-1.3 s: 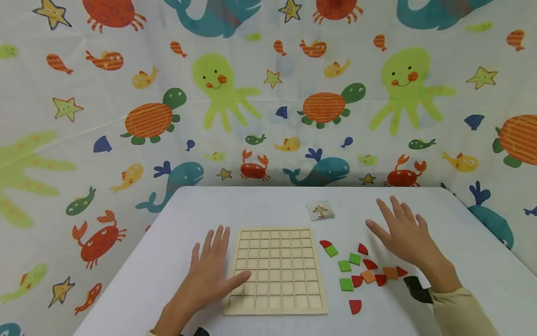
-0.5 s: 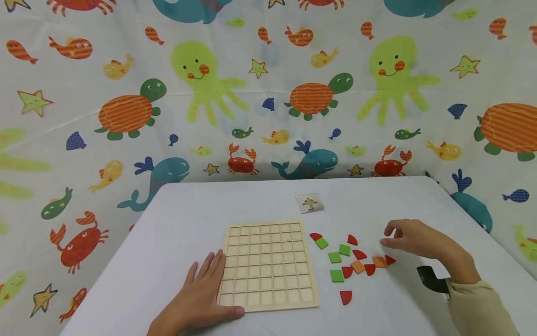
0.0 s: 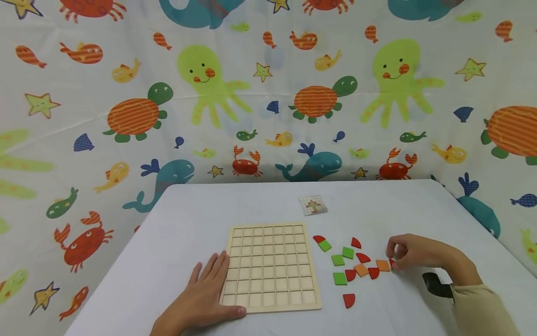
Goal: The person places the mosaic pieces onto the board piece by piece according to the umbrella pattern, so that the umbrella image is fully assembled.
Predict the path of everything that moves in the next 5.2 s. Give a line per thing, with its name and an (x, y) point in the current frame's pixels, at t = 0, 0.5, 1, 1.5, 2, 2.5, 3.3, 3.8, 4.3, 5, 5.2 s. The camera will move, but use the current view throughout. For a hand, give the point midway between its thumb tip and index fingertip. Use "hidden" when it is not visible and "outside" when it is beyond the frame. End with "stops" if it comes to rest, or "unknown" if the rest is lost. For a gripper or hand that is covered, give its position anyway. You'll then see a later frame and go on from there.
red triangle tile: (394, 264) (391, 250) (373, 239) (313, 227) (274, 238) (268, 240) stops
red quarter-circle tile: (356, 244) (356, 244) (356, 244) (356, 244) (356, 244) (356, 244) (356, 244) (356, 244) (356, 244) (354, 237) (350, 228)
right hand: (387, 262) (387, 257) (371, 240) (309, 226) (270, 236) (262, 238) (264, 244) (293, 222) (343, 237) (348, 243) (342, 236)

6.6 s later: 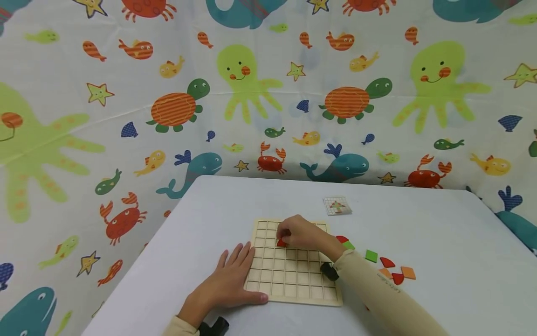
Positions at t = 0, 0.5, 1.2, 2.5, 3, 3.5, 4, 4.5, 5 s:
green square tile: (371, 256) (371, 256) (371, 256) (373, 252) (370, 251) (333, 236) (301, 240) (291, 243) (291, 242)
right hand: (275, 241) (275, 244) (286, 238) (364, 258) (362, 255) (326, 242) (293, 246) (284, 248) (284, 247)

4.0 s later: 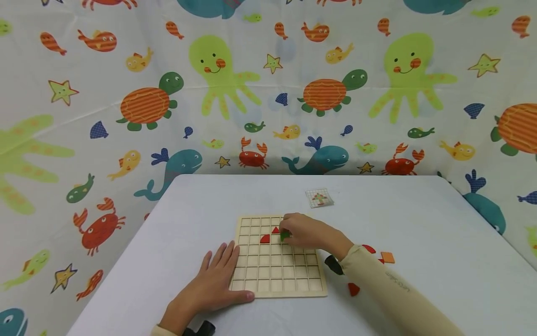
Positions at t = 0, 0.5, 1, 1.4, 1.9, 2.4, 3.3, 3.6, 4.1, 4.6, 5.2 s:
green square tile: (285, 234) (275, 238) stops
red quarter-circle tile: (369, 248) (369, 248) (369, 248) (369, 248) (369, 248) (369, 248) (369, 248) (366, 248) (366, 245) (364, 239) (316, 229)
right hand: (277, 241) (269, 244) (269, 243) (267, 242) (284, 227) (320, 226) (362, 242) (360, 252) (360, 250) (356, 240) (310, 228)

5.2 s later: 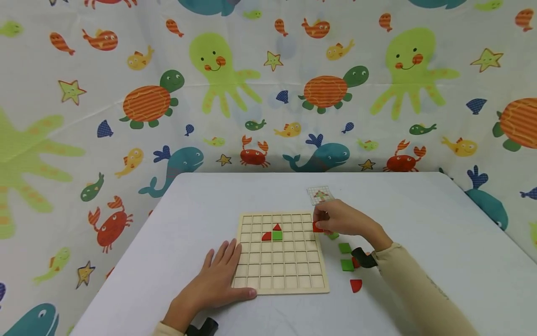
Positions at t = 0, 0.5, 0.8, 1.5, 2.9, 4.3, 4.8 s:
red quarter-circle tile: (318, 227) (294, 232) (290, 234) stops
red quarter-circle tile: (326, 227) (326, 227) (326, 227) (326, 227) (326, 227) (278, 230) (255, 245)
right hand: (312, 226) (288, 231) (283, 232) (281, 236) (326, 231) (272, 239) (249, 250)

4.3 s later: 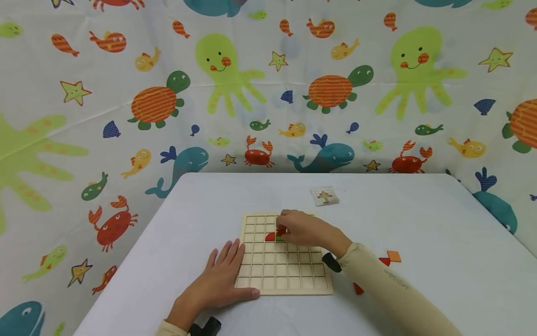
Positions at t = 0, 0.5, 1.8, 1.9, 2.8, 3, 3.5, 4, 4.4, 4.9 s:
red quarter-circle tile: (281, 230) (258, 244) stops
green square tile: (336, 234) (336, 234) (336, 234) (336, 234) (336, 234) (336, 234) (335, 230) (302, 229) (281, 233) (271, 243)
right hand: (275, 238) (252, 249) (252, 250) (253, 250) (314, 231) (324, 236) (327, 235) (294, 234) (275, 239) (264, 248)

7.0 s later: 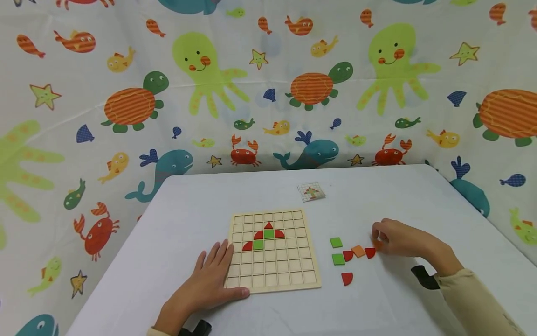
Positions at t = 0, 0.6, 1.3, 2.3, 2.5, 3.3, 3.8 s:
orange square tile: (378, 245) (345, 229) (281, 238) (270, 246) stops
right hand: (373, 246) (339, 232) (275, 240) (264, 248) (268, 247) (325, 239) (364, 254)

